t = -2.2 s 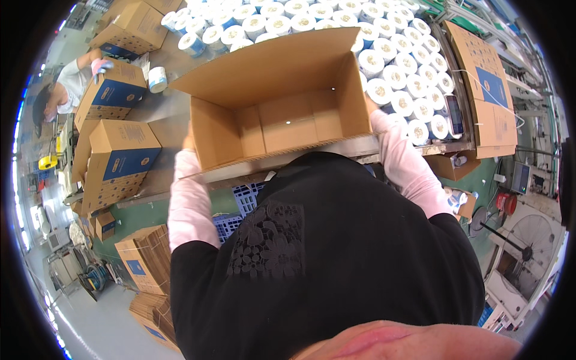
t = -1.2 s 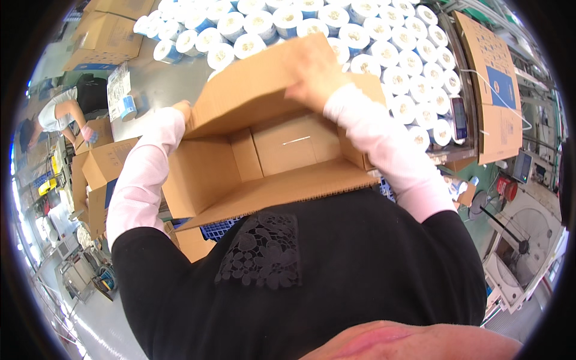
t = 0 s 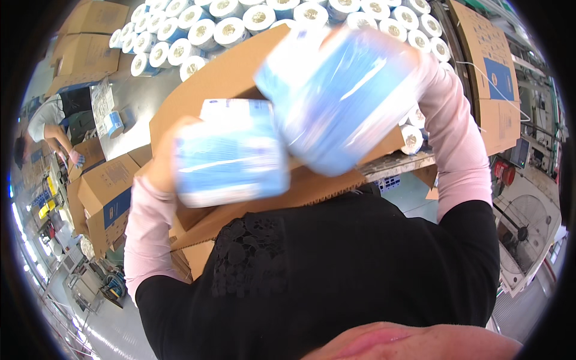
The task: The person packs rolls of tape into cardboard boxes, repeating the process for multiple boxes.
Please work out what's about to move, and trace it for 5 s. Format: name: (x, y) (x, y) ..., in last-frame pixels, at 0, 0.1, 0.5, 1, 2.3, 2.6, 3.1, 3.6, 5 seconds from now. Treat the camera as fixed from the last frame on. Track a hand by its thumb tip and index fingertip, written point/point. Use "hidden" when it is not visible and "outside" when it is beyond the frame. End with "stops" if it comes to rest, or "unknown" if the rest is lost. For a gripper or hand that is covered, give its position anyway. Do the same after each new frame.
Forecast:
brown cardboard box: (279, 153) (279, 153) (270, 160) (296, 136) (250, 157) (263, 163) (283, 143) stops
pair of wrapped white rolls: (229, 155) (241, 154) (284, 142) (276, 142) stops
pair of wrapped white rolls: (337, 94) (315, 112) (310, 131) stops
pair of wrapped white rolls: hidden hidden hidden (281, 49) (219, 166) (219, 166) (219, 166) hidden hidden
pair of wrapped white rolls: hidden hidden (368, 49) (369, 37) (244, 155) (244, 155) (244, 155) (244, 155) hidden
pair of wrapped white rolls: hidden hidden hidden hidden hidden (205, 78) (204, 77) (190, 189) (216, 181)
pair of wrapped white rolls: hidden hidden hidden hidden hidden hidden (345, 62) (268, 117) (236, 162)
left hand: (203, 148)/(208, 131) (239, 167)/(243, 153) (292, 160)/(295, 144) (278, 54)/(285, 54) (211, 156)/(219, 147) (199, 92)/(208, 74) (196, 78)/(193, 68) (170, 207)/(170, 187) (250, 69)/(239, 64)
right hand: (343, 91)/(323, 74) (324, 121)/(309, 114) (293, 101)/(277, 84) (355, 53)/(358, 37) (241, 109)/(230, 101) (266, 127)/(262, 121) (349, 74)/(336, 65) (263, 124)/(229, 107) (308, 75)/(304, 61)

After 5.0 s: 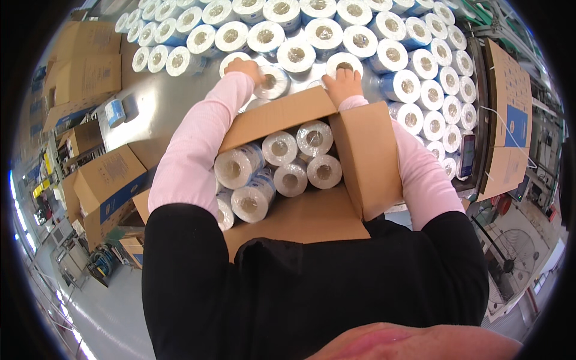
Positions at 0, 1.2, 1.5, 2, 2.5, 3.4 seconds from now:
pair of wrapped white rolls: (254, 76) (275, 170) stops
pair of wrapped white rolls: (337, 79) (317, 158) stops
pair of wrapped white rolls: (248, 37) (284, 34) (277, 38) (269, 38) (191, 215) (164, 176)
pair of wrapped white rolls: hidden (387, 50) (365, 45) (360, 72) (225, 218) hidden
left hand: (265, 79)/(253, 70) (293, 48)/(295, 30) (295, 43)/(280, 23) (268, 38)/(258, 33) (190, 233)/(193, 222) (316, 48)/(318, 35)
right hand: (327, 94)/(324, 77) (388, 55)/(374, 35) (366, 53)/(345, 31) (377, 67)/(379, 61) (230, 229)/(215, 215) (364, 42)/(377, 36)

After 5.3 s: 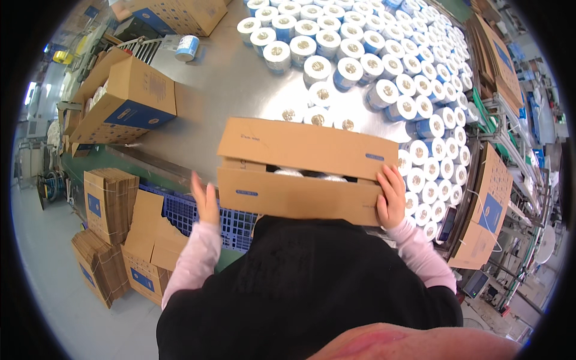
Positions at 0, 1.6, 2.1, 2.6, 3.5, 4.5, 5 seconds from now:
brown cardboard box: (306, 173) (251, 33) stops
brown cardboard box: (486, 209) (485, 218) (491, 226) (441, 152) (324, 195) (339, 181) (369, 161)
left hand: (213, 181)/(202, 165) (349, 84)/(347, 88) (357, 123)/(355, 132) (283, 53)/(258, 34) (212, 84)/(191, 61) (270, 184)/(257, 160) (264, 130)/(278, 133)
right hand: (383, 192)/(380, 173) (460, 236)/(470, 238) (499, 241)/(500, 240) (490, 271)/(498, 257) (410, 247)/(402, 191) (416, 140)/(420, 126) (450, 177)/(454, 161)

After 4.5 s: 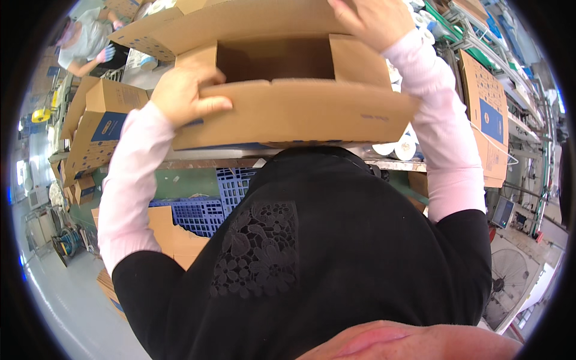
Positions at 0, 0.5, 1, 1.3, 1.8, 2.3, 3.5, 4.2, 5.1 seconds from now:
brown cardboard box: (279, 76) (326, 76) (237, 75) (281, 83) (279, 104) (300, 114) (306, 110) stops
pair of wrapped white rolls: hidden hidden hidden hidden hidden hidden (317, 18) (316, 114) (312, 107)
pair of wrapped white rolls: hidden hidden hidden hidden hidden hidden (357, 70) (335, 115) (335, 115)
left hand: (222, 107)/(210, 94) (223, 84)/(238, 86) (137, 71)/(166, 51) (373, 129)/(372, 114) (190, 94)/(195, 102) (226, 47)/(224, 54) (303, 16)/(300, 12) (318, 123)/(321, 113) (269, 47)/(262, 43)
right hand: (334, 15)/(333, 5) (420, 71)/(418, 56) (357, 88)/(335, 89) (370, 64)/(375, 38) (371, 99)/(376, 89) (367, 52)/(379, 52) (356, 59)/(359, 57) (334, 95)/(326, 87) (387, 78)/(390, 72)

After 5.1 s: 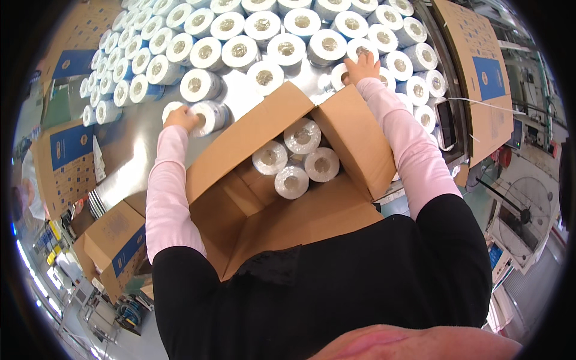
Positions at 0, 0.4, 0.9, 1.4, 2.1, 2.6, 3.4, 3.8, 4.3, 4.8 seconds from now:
brown cardboard box: (284, 180) (284, 180) (284, 180) (266, 208) (277, 177) (277, 177) (260, 204) (273, 180) stops
pair of wrapped white rolls: (193, 117) (136, 178) (217, 223) (224, 209) (224, 209) (224, 209) hidden hidden hidden hidden
pair of wrapped white rolls: (355, 65) (391, 16) (249, 193) (247, 192) (247, 192) (247, 192) hidden hidden hidden hidden
pair of wrapped white rolls: hidden hidden hidden hidden (236, 72) (170, 96) (207, 235) stops
pair of wrapped white rolls: hidden hidden hidden hidden (307, 42) (311, 20) (233, 212) stops
pair of wrapped white rolls: hidden hidden hidden hidden hidden hidden hidden (264, 84) (207, 64) (262, 196)
pair of wrapped white rolls: hidden hidden hidden hidden hidden hidden hidden hidden (320, 53) (299, 174)
left hand: (195, 114)/(186, 109) (128, 201)/(127, 177) (220, 233)/(220, 222) (181, 112)/(179, 98) (233, 84)/(242, 76) (154, 116)/(154, 98) (193, 179)/(197, 165) (264, 98)/(273, 88) (202, 73)/(215, 49) (267, 217)/(268, 197)
right hand: (347, 76)/(348, 63) (404, 23)/(391, 15) (253, 210)/(245, 202) (265, 166)/(264, 161) (311, 48)/(294, 41) (317, 30)/(318, 17) (249, 168)/(232, 157) (312, 90)/(302, 75) (330, 45)/(332, 41) (305, 200)/(297, 193)

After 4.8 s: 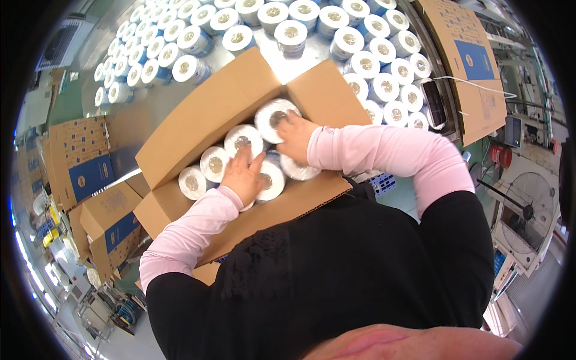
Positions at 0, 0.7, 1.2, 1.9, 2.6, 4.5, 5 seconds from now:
brown cardboard box: (256, 153) (256, 153) (256, 153) (255, 168) (265, 149) (261, 160) (269, 146)
pair of wrapped white rolls: hidden (230, 35) (171, 75) (178, 208) hidden hidden hidden
pair of wrapped white rolls: hidden (360, 89) (366, 11) (222, 187) (222, 187) hidden hidden
pair of wrapped white rolls: hidden hidden hidden (264, 55) (288, 52) hidden hidden
single blue-wrapped roll: hidden hidden hidden hidden hidden (183, 190) (193, 71)
left hand: (258, 180)/(260, 160) (234, 42)/(236, 31) (172, 87)/(170, 72) (168, 106)/(167, 95) (192, 69)/(186, 65) (172, 208)/(178, 205) (186, 161)/(182, 158)
right hand: (293, 157)/(285, 150) (356, 88)/(352, 77) (355, 25)/(350, 11) (237, 124)/(219, 109) (287, 66)/(284, 55) (298, 156)/(276, 134) (305, 125)/(289, 99)

